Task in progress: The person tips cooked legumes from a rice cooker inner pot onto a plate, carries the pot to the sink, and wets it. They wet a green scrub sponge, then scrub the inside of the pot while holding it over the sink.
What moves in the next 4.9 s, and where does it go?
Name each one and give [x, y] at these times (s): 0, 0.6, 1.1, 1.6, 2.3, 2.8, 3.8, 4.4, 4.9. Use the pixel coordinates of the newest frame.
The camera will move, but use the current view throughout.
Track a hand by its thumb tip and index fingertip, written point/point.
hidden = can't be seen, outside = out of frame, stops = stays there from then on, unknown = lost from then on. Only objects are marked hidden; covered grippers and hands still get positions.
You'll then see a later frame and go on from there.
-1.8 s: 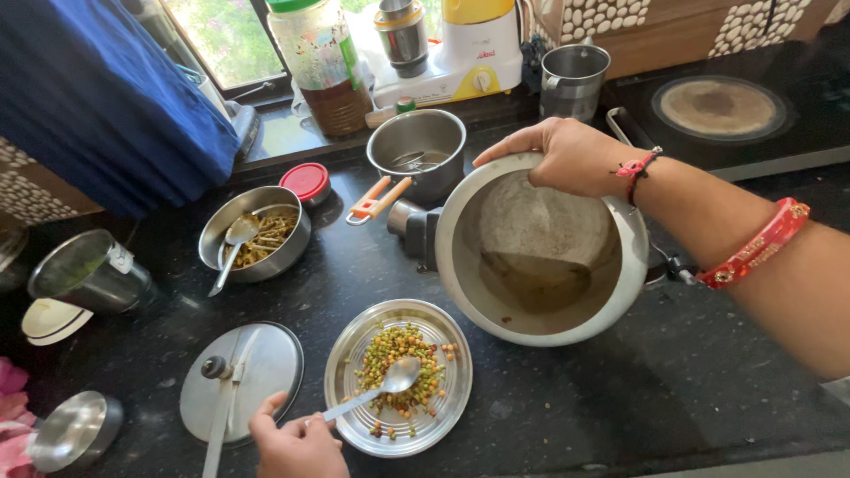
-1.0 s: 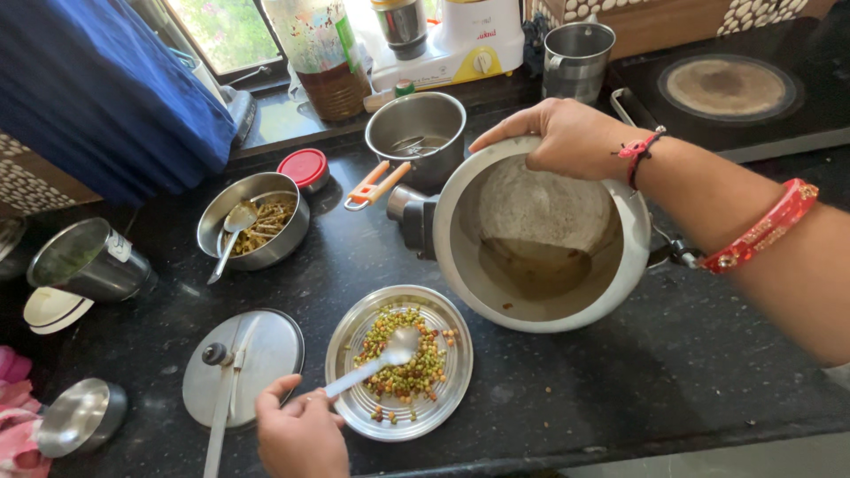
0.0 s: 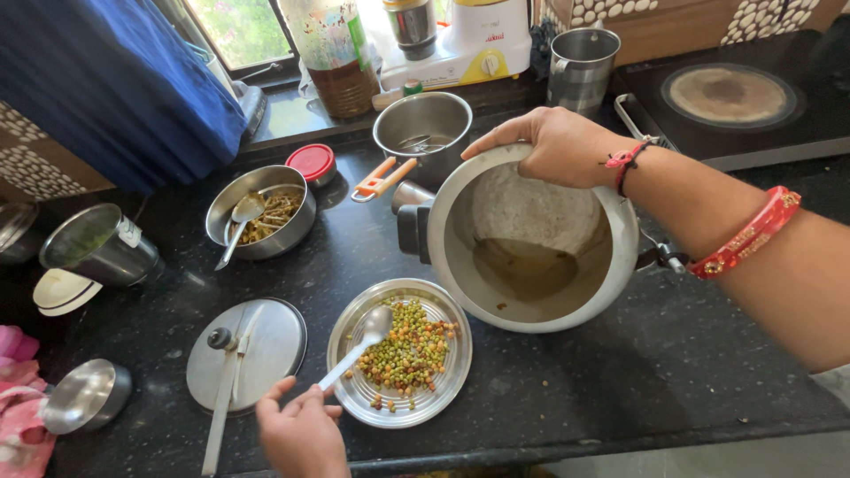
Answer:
aluminium pressure cooker pot: [531, 238] [534, 236] [554, 238] [559, 242] [548, 225] [550, 220] [525, 226] [530, 218] [480, 232]
steel spoon: [352, 355] [328, 366] stops
left hand: [316, 387]/[295, 383] [391, 295]/[369, 284] [481, 243]/[421, 173] [483, 238]/[429, 165] [480, 237]/[413, 180] [490, 230]/[416, 184] [466, 246]/[391, 211] [467, 245]/[387, 211] [367, 262]/[299, 269]
right hand: [529, 172]/[468, 157] [539, 172]/[476, 148] [574, 170]/[516, 143] [606, 209]/[601, 149] [618, 239]/[627, 229] [632, 239]/[652, 210] [675, 209]/[666, 212] [655, 157]/[614, 161] [593, 138]/[569, 128]

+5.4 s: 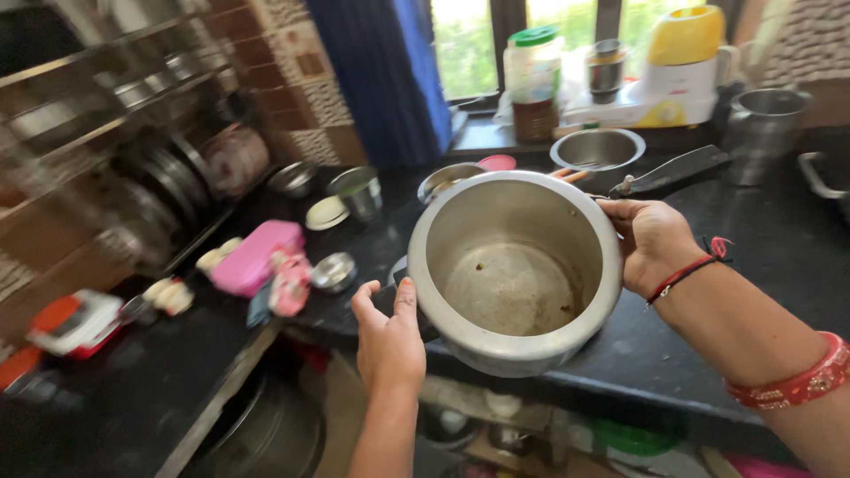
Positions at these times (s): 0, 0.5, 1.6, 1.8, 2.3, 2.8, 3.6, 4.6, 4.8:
aluminium pressure cooker pot: [514, 271] [303, 397] outside outside outside outside outside outside outside
left hand: [406, 280]/[373, 286] [175, 439]/[152, 444] outside outside outside outside outside outside outside
right hand: [608, 202]/[587, 199] [409, 259]/[394, 266] outside/[0, 465] outside outside outside outside outside outside

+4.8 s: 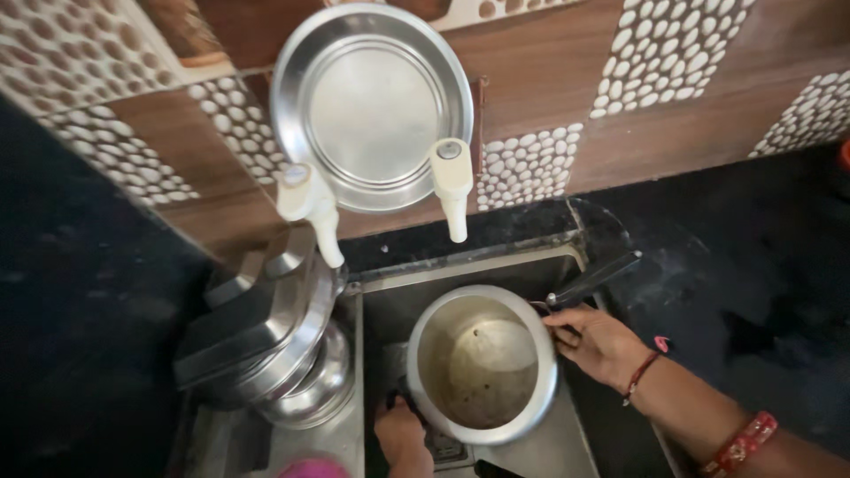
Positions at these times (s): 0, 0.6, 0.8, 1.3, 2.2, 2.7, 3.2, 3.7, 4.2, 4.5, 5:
aluminium pressure cooker pot: [482, 364] [456, 385] [456, 389] [460, 388] [448, 428] [448, 428] hidden hidden hidden hidden hidden
left hand: [397, 397]/[395, 400] [396, 420]/[392, 423] [386, 423]/[386, 425] [418, 456]/[413, 442] [456, 390]/[421, 375] [620, 441]/[537, 369] outside unknown
right hand: [550, 316]/[556, 310] [510, 330]/[520, 327] [512, 331]/[522, 332] [526, 322]/[517, 328] [577, 353]/[565, 328] [820, 435]/[832, 359] unknown

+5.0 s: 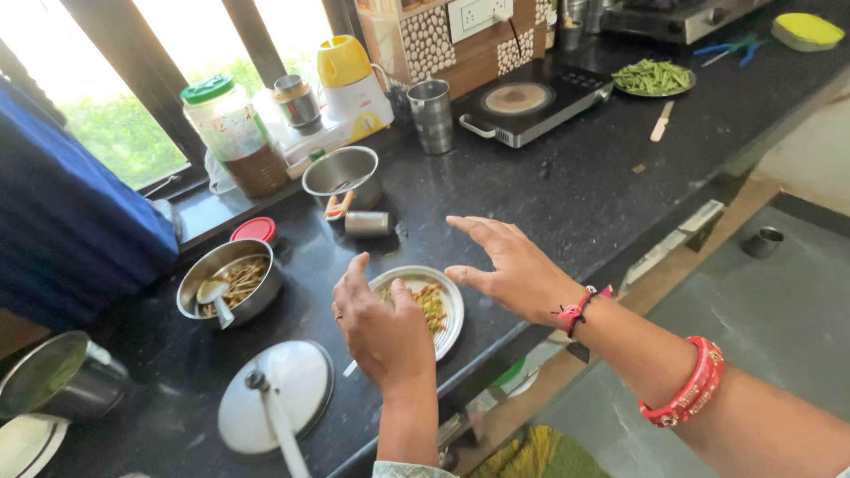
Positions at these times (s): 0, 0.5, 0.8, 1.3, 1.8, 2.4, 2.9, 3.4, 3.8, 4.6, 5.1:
pressure cooker lid with long handle: [275, 396] [275, 396] [275, 396] [275, 396] [275, 396] [275, 396] [275, 396] [244, 389] [205, 375] outside outside
left hand: [398, 283]/[362, 257] [439, 227]/[417, 206] [415, 207]/[398, 190] [396, 204]/[386, 194] [337, 240]/[337, 234] [267, 381]/[240, 373] [256, 412]/[248, 399] [254, 433]/[236, 428] [240, 431]/[229, 433] outside outside
right hand: [452, 277]/[454, 219] [477, 217]/[474, 173] [459, 205]/[456, 167] [418, 225]/[413, 192] [375, 284]/[362, 263] [310, 355]/[282, 330] [260, 391]/[229, 357] [238, 385]/[232, 372] [208, 373]/[197, 362] [160, 448]/[128, 390] outside

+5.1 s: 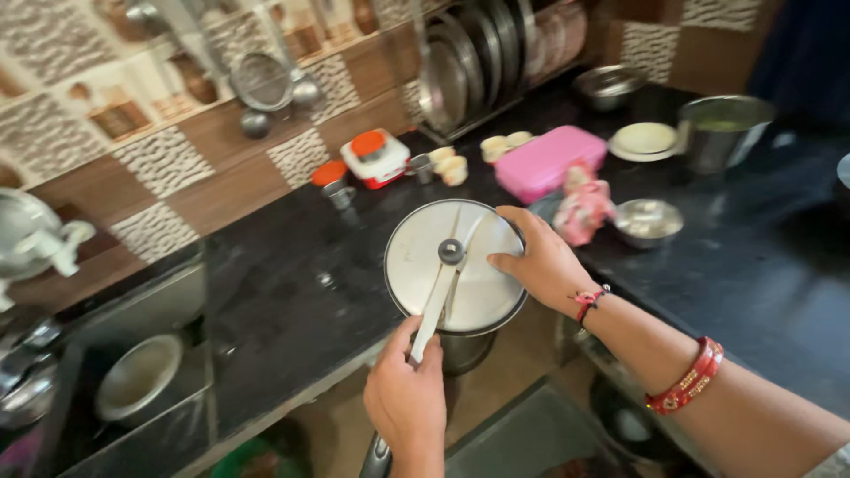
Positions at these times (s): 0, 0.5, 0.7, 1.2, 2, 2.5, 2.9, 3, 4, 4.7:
aluminium pressure cooker pot: [141, 380] [141, 380] [141, 380] [141, 380] [141, 380] [141, 380] [141, 380] [141, 380] [141, 380] [152, 367]
pressure cooker lid with long handle: [457, 267] [252, 305] [199, 305] [114, 324] [68, 336] [127, 343] [141, 344] [140, 342] [86, 321] [85, 317]
left hand: [438, 341]/[418, 319] [252, 371]/[235, 360] [201, 368]/[174, 359] [121, 379]/[102, 381] [70, 380]/[63, 376] [142, 372]/[143, 369] [179, 366]/[180, 368] [183, 364]/[182, 365] [169, 359]/[190, 350] [154, 373]/[156, 371]
right hand: [490, 259]/[501, 205] [304, 294]/[302, 248] [249, 294]/[245, 255] [166, 314]/[158, 283] [141, 327]/[149, 300] [159, 318]/[172, 302] [158, 314]/[174, 300] [157, 314]/[172, 299] [162, 320]/[175, 311] [177, 324]/[188, 317]

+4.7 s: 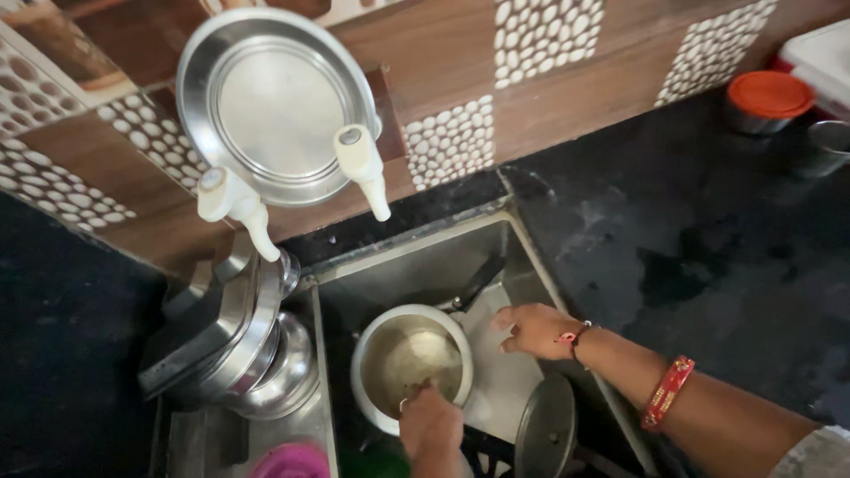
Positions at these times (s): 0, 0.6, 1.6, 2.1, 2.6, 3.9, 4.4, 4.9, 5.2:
aluminium pressure cooker pot: [412, 370] [401, 355] [447, 348] [444, 341] [458, 341] [408, 319] [400, 326] [410, 310] [469, 305]
left hand: [443, 401]/[435, 391] [446, 387]/[444, 387] [474, 420]/[453, 397] [412, 385]/[388, 390] [445, 415]/[424, 400] [339, 394]/[353, 386] [321, 409]/[323, 383] [321, 401]/[336, 386] [331, 384]/[357, 368]
right hand: [505, 349]/[499, 326] [484, 335]/[487, 307] [457, 282]/[461, 267] [481, 304]/[476, 271] [460, 269]/[471, 262] [534, 208]/[526, 222] [535, 210]/[529, 229] [549, 210]/[549, 224] [611, 180]/[618, 200]

